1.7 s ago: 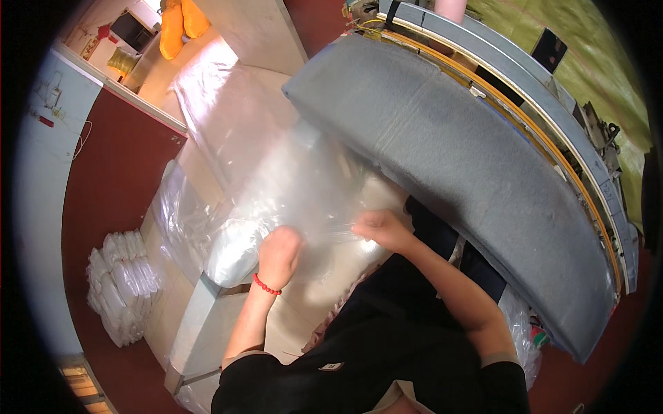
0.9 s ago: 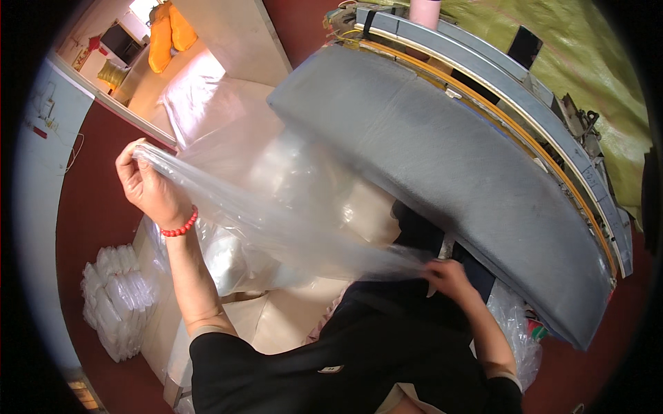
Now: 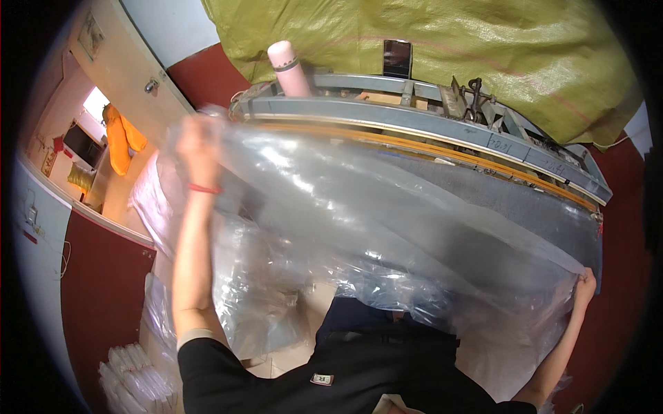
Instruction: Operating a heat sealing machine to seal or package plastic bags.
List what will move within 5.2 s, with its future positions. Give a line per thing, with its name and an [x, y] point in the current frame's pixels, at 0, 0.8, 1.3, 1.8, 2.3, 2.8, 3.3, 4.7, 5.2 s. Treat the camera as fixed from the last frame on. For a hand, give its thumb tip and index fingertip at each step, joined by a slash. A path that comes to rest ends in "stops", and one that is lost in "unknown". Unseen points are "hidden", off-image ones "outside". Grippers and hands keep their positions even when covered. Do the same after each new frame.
clear plastic film sheet: [373, 233] [410, 242] [413, 245] [335, 229] [335, 229] [338, 241] [320, 251] [421, 258] [406, 254]
left hand: [214, 126]/[208, 123] [259, 165]/[250, 152] [224, 159]/[216, 150] [198, 275]/[186, 270] [211, 390]/[213, 392] [165, 280]/[160, 267] [181, 153]/[182, 148] [371, 183]/[365, 190] [351, 221]/[356, 212]
right hand: [584, 279]/[584, 271] [589, 216]/[593, 209] [568, 249]/[580, 240] [576, 212]/[580, 202] [542, 177]/[545, 160] [447, 191]/[440, 178] [348, 356]/[346, 350] [581, 233]/[581, 241] [567, 226]/[569, 225]

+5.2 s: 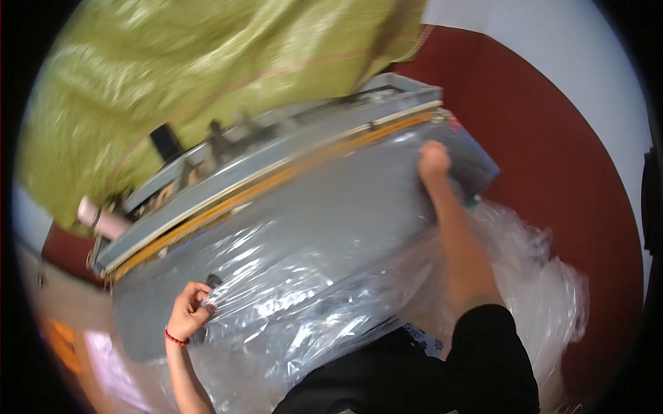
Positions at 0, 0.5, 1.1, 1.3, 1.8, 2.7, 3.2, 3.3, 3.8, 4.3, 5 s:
clear plastic film sheet: [316, 274] [266, 302] [298, 285] [298, 279] [318, 271] [306, 279] [308, 271] [307, 270] [274, 295] [307, 277] [299, 289]
left hand: [211, 306]/[209, 297] [72, 329]/[66, 327] [157, 301]/[149, 292] [159, 285]/[155, 284] [125, 269]/[131, 270] [123, 270]/[126, 273] [137, 287]/[138, 287] [140, 297]/[140, 297] [140, 325]/[123, 319] [227, 327]/[234, 317] [160, 317]/[147, 306]
right hand: [426, 152]/[428, 149] [443, 147]/[444, 145] [474, 147]/[476, 145] [502, 158]/[503, 156] [497, 133]/[496, 132] [439, 118]/[439, 117] [474, 130]/[476, 130] [489, 132]/[496, 125] [192, 278]/[195, 271] [331, 176]/[335, 178] [500, 156]/[502, 159]

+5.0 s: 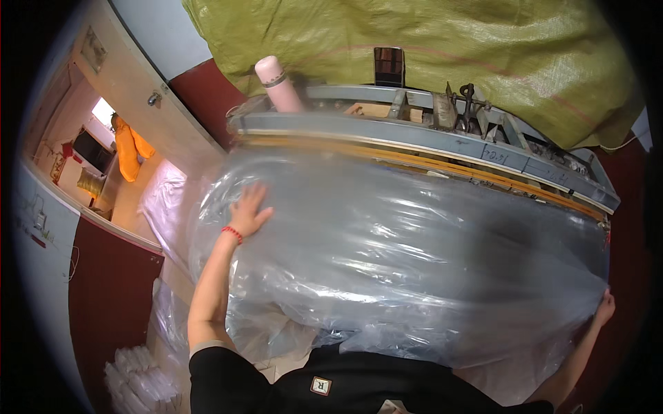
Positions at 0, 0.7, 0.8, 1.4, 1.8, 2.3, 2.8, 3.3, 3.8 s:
clear plastic film sheet: [388, 264] [401, 277] [401, 278] [441, 265] [440, 248] [438, 248] [406, 263] [347, 276] [396, 282]
left hand: [269, 207]/[264, 190] [318, 197]/[317, 182] [315, 187]/[316, 177] [274, 148]/[278, 149] [265, 142]/[265, 147] [262, 142]/[263, 144] [266, 173]/[266, 174] [250, 206]/[240, 198] [280, 271]/[287, 271]
right hand: [609, 288]/[607, 292] [621, 308]/[620, 305] [625, 316]/[626, 310] [622, 259]/[617, 261] [596, 213]/[596, 219] [600, 218]/[599, 219] [630, 249]/[634, 248] [340, 208]/[347, 203] [563, 240]/[563, 244]

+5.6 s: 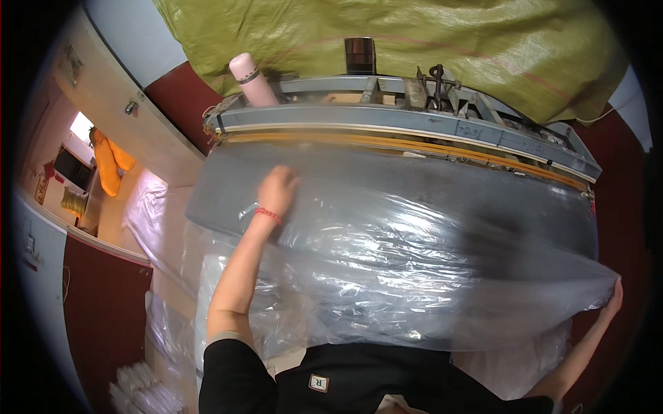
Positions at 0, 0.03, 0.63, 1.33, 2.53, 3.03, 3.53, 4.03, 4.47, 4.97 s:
clear plastic film sheet: [409, 269] [410, 269] [424, 234] [421, 231] [327, 270] [319, 276] [379, 263] [372, 268] stops
left hand: [295, 180]/[290, 172] [296, 181]/[290, 175] [238, 144]/[240, 149] [231, 143]/[233, 142] [281, 205]/[280, 203] [308, 214]/[305, 210] [376, 312]/[387, 308] [187, 206]/[188, 194] [194, 234]/[197, 225] [229, 236]/[217, 209]
right hand: [619, 279]/[616, 274] [619, 276]/[616, 271] [577, 187]/[577, 190] [583, 191]/[585, 192] [312, 219]/[312, 195] [311, 214]/[309, 219] [524, 181]/[518, 177] [586, 219]/[581, 221] [599, 234]/[597, 235] [596, 236]/[594, 238]

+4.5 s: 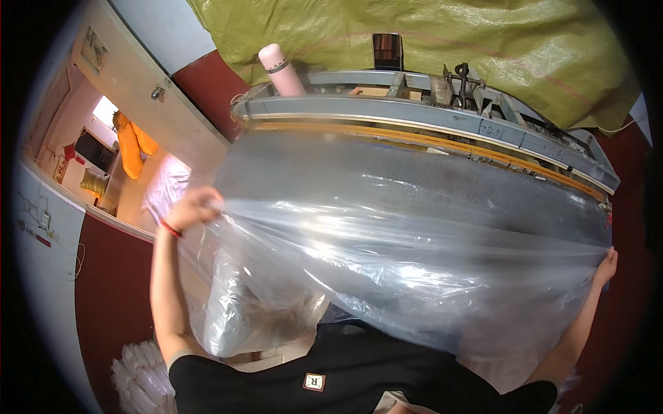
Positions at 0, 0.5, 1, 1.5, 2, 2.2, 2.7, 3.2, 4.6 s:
clear plastic film sheet: [394, 264] [392, 263] [400, 261] [406, 265] [445, 244] [437, 227] [445, 225] [410, 231] [403, 257]
left hand: [216, 215]/[220, 206] [250, 221]/[241, 194] [307, 197]/[303, 171] [321, 162]/[317, 153] [281, 141]/[283, 142] [271, 134]/[272, 137] [272, 129]/[272, 132] [257, 144]/[256, 142] [279, 215]/[286, 183]
right hand: [613, 248]/[611, 249] [610, 250]/[607, 251] [612, 255]/[609, 255] [622, 289]/[621, 283] [618, 234]/[615, 233] [596, 199]/[592, 205] [599, 200]/[600, 203] [527, 145]/[534, 136] [591, 260]/[591, 262]

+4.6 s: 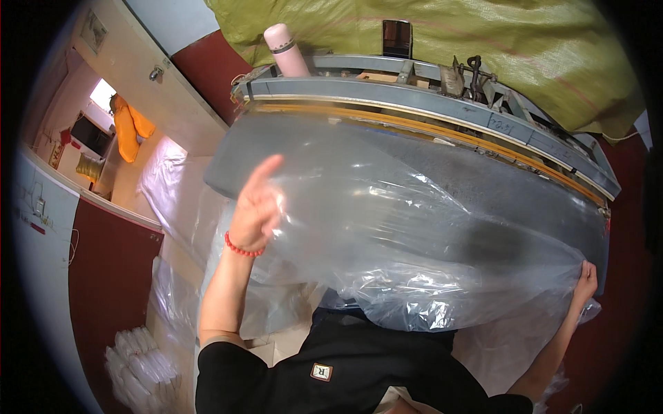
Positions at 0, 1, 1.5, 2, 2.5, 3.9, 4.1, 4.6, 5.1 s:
clear plastic film sheet: [404, 248] [418, 248] [436, 234] [439, 223] [432, 230] [381, 241] [378, 214] [376, 202] [390, 203]
left hand: [279, 200]/[286, 166] [338, 148]/[333, 143] [306, 113]/[306, 117] [286, 107]/[285, 111] [288, 124]/[297, 135] [212, 202]/[214, 201] [215, 132]/[206, 129] [253, 135]/[240, 126] [207, 195]/[203, 190]
right hand: [587, 263]/[587, 264] [588, 291]/[585, 293] [597, 234]/[595, 235] [587, 193]/[588, 198] [592, 223]/[591, 227] [587, 206]/[583, 207] [600, 238]/[598, 237] [607, 259]/[609, 261] [619, 238]/[623, 241]

